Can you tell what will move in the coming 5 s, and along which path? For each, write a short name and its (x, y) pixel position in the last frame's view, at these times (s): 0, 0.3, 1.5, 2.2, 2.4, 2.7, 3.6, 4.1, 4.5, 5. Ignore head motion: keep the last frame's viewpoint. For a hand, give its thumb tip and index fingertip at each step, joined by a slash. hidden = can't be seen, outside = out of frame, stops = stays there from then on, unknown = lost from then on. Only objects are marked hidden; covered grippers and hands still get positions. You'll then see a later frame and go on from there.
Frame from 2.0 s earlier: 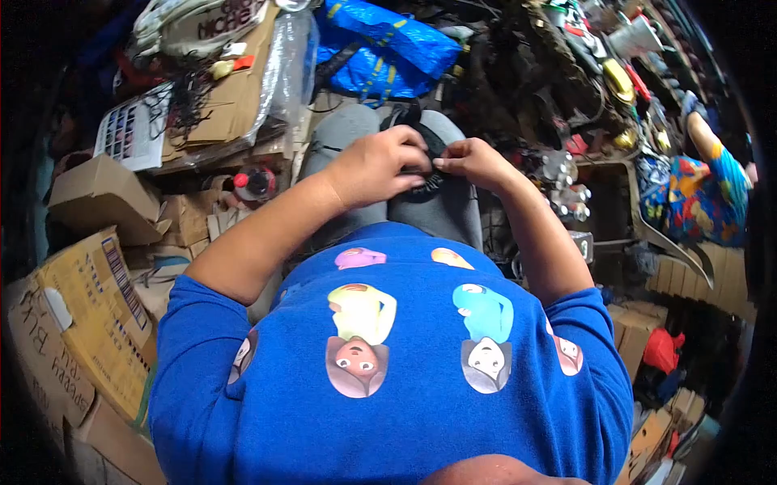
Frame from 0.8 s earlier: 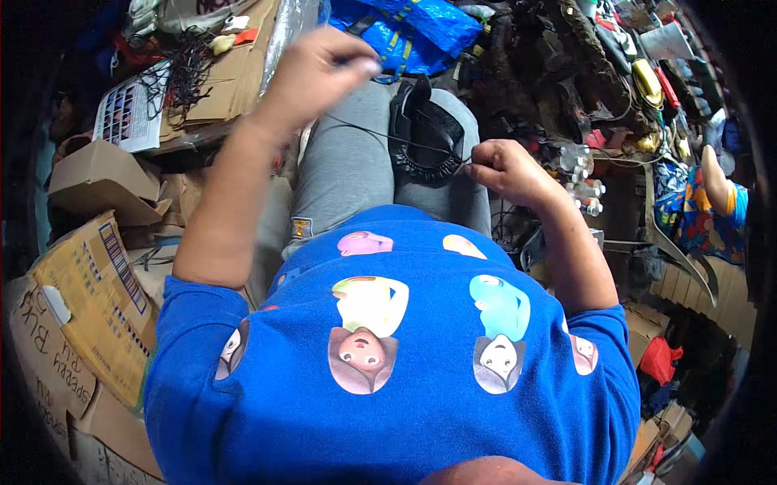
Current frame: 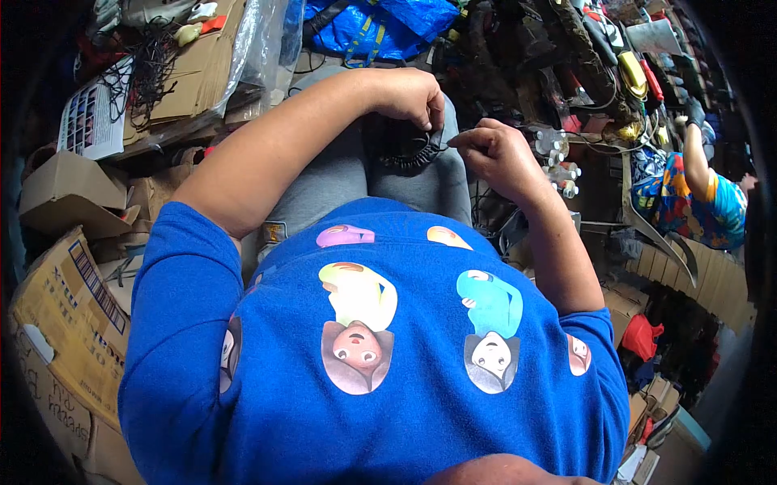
black leather shoe upper: (407, 136) (409, 133) (411, 130) (412, 121) (413, 120) (413, 119) (415, 124) (416, 119) (414, 117) (410, 112)
black stitching cord: (442, 147) (441, 147) (429, 141) (427, 143) stops
left hand: (425, 131)/(436, 129) (422, 128)/(437, 129) (403, 115)/(432, 104) (394, 137)/(409, 134) (394, 136)/(408, 135) (390, 136)/(408, 136) (397, 132)/(411, 135) (400, 134)/(411, 135) (404, 151)/(416, 142) (411, 146)/(410, 136)
right hand: (466, 156)/(454, 142) (461, 159)/(453, 149) (448, 157)/(440, 143) (465, 160)/(440, 145) (459, 156)/(440, 146) (456, 156)/(440, 147) (449, 157)/(435, 144) (447, 160)/(433, 145) (445, 161)/(435, 145) (434, 151)/(429, 142)

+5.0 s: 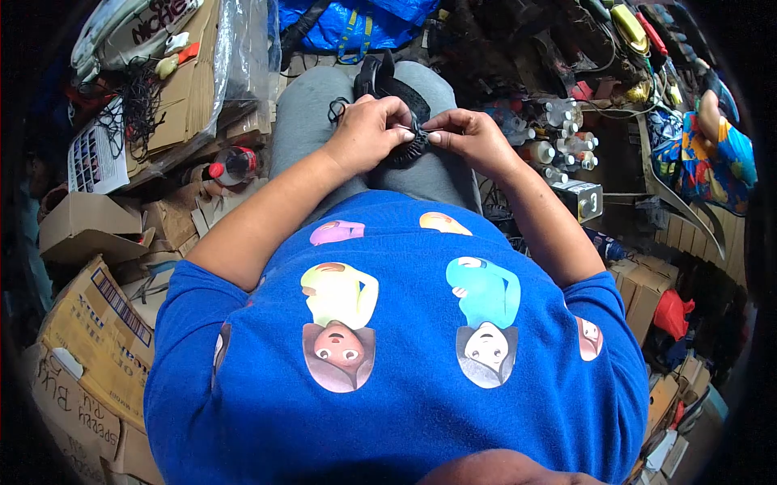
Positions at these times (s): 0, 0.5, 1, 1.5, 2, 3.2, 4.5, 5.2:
black leather shoe upper: (398, 102) (402, 108) (404, 101) (396, 103) (380, 113) (401, 128) (395, 129) (387, 115)
black stitching cord: (418, 131) (425, 133) (448, 135) (419, 133) (416, 134) (436, 127) (420, 132) (423, 132)
left hand: (406, 136)/(403, 126) (387, 132)/(389, 127) (404, 134)/(407, 127) (379, 135)/(387, 128) (256, 83)/(267, 85) (417, 129)/(419, 118) (410, 122)/(415, 110) (309, 57)/(312, 93)
right hand: (430, 138)/(424, 129) (444, 138)/(445, 133) (467, 114)/(471, 109) (447, 138)/(444, 134) (494, 92)/(485, 93) (457, 127)/(450, 117) (443, 138)/(435, 130) (528, 142)/(516, 132)

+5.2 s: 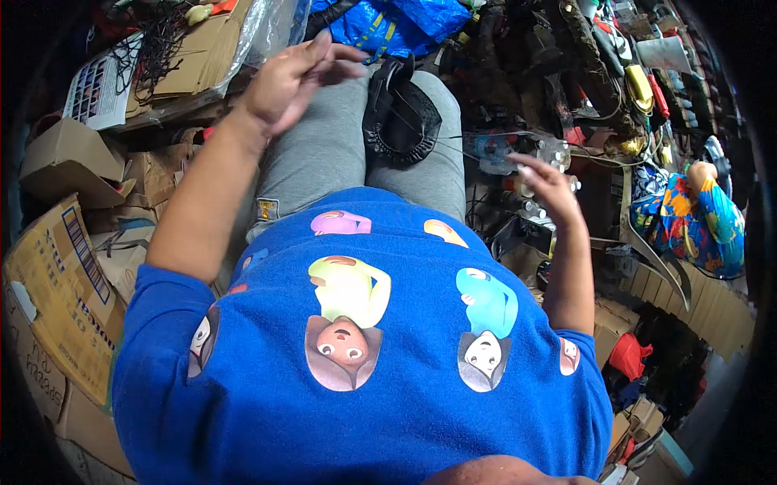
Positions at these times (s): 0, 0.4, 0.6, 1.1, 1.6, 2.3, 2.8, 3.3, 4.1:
black leather shoe upper: (401, 115) (401, 115) (401, 115) (407, 118) (388, 95) (363, 77) (396, 86) stops
black stitching cord: (435, 139) (435, 147) (431, 142) (371, 137) stops
left hand: (345, 42)/(336, 78) (343, 25)/(324, 61) (327, 25)/(307, 57) (404, 69)/(379, 47) (330, 66)/(318, 56) (324, 55)/(301, 45) (344, 49)/(340, 38) (404, 155)/(397, 129) (378, 85)/(370, 71)
right hand: (521, 171)/(511, 160) (498, 198)/(514, 210) (504, 205)/(514, 213) (452, 132)/(452, 109) (415, 154)/(425, 146) (383, 144)/(404, 142) (418, 127)/(430, 140) (420, 112)/(431, 120) (415, 113)/(423, 117)

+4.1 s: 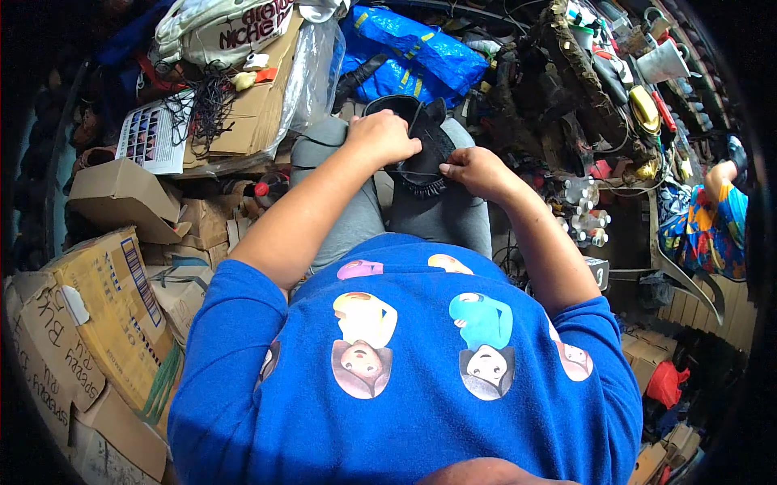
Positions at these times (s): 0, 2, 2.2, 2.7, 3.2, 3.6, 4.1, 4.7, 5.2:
black leather shoe upper: (419, 148) (412, 167) stops
black stitching cord: (415, 173) (451, 183) (447, 175) (460, 183) (451, 181) (444, 175) stops
left hand: (406, 146)/(399, 133) (442, 170)/(433, 166) (443, 174)/(436, 169) (439, 173)/(433, 168) (441, 171)/(433, 167) (432, 168)/(440, 167) (427, 169)/(437, 168) (431, 171)/(439, 172) (428, 176)/(441, 171)
right hand: (441, 170)/(449, 173) (464, 190)/(482, 192) (460, 186)/(467, 181) (501, 172)/(497, 144) (469, 193)/(470, 188) (475, 187)/(460, 177) (470, 186)/(457, 178) (463, 189)/(446, 178) (463, 181)/(450, 175)

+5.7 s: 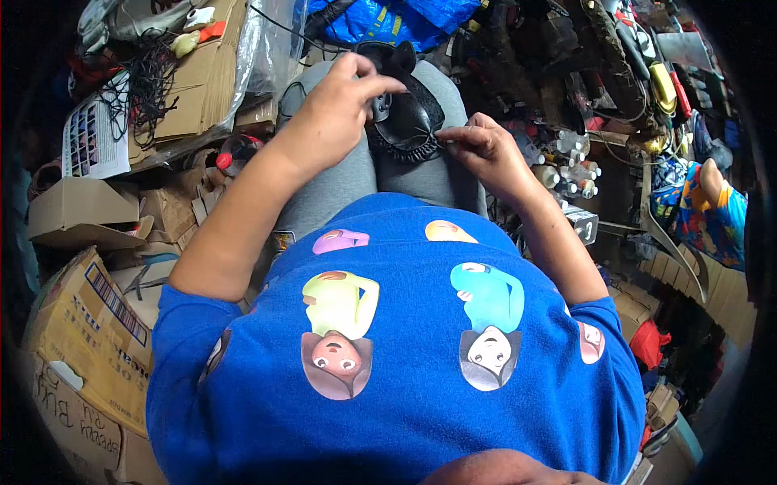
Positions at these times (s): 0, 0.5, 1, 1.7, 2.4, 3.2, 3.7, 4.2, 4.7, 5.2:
black stitching cord: (427, 135) (416, 131) (421, 133) (426, 135) (426, 133) (433, 134) (453, 137) (431, 136) (440, 136) (451, 139)
left hand: (361, 107)/(397, 97) (377, 138)/(384, 131) (386, 133)/(401, 127) (399, 140)/(412, 132) (411, 133)/(411, 125) (400, 131)/(401, 124) (405, 127)/(408, 122) (402, 131)/(406, 125) (337, 117)/(336, 111) (372, 75)/(387, 82)
right hand: (453, 152)/(440, 139) (455, 159)/(437, 141) (463, 142)/(439, 133) (450, 148)/(434, 134) (434, 137)/(436, 134) (446, 139)/(451, 137) (483, 159)/(486, 158) (452, 142)/(456, 139) (476, 126)/(470, 124) (468, 144)/(463, 130)

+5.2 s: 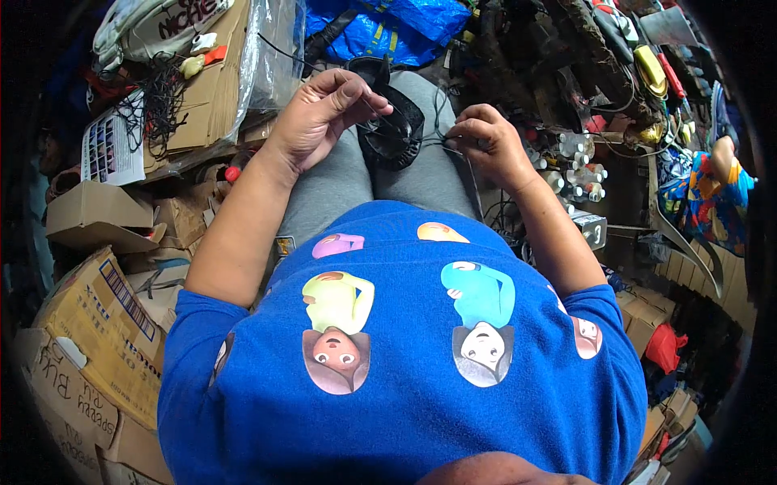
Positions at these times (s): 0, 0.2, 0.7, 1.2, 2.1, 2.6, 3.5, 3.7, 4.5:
black leather shoe upper: (392, 121) (392, 121) (392, 121) (392, 121) (392, 121) (389, 140) (386, 139) (375, 124) (375, 124)
black stitching cord: (435, 141) (438, 149) (409, 133) (417, 143) (429, 145) (431, 142) (431, 145) (429, 140) (396, 139)
left hand: (350, 86)/(366, 91) (348, 82)/(370, 87) (362, 73)/(387, 84) (366, 113)/(365, 98) (398, 85)/(405, 83) (411, 140)/(416, 128) (410, 138)/(412, 133) (410, 118)/(413, 111) (35, 175)/(28, 181)
right hand: (457, 147)/(451, 134) (469, 165)/(465, 154) (437, 146)/(438, 144) (456, 147)/(449, 147) (505, 112)/(498, 113) (444, 142)/(435, 132) (440, 151)/(442, 142) (472, 112)/(454, 102) (568, 185)/(569, 183)

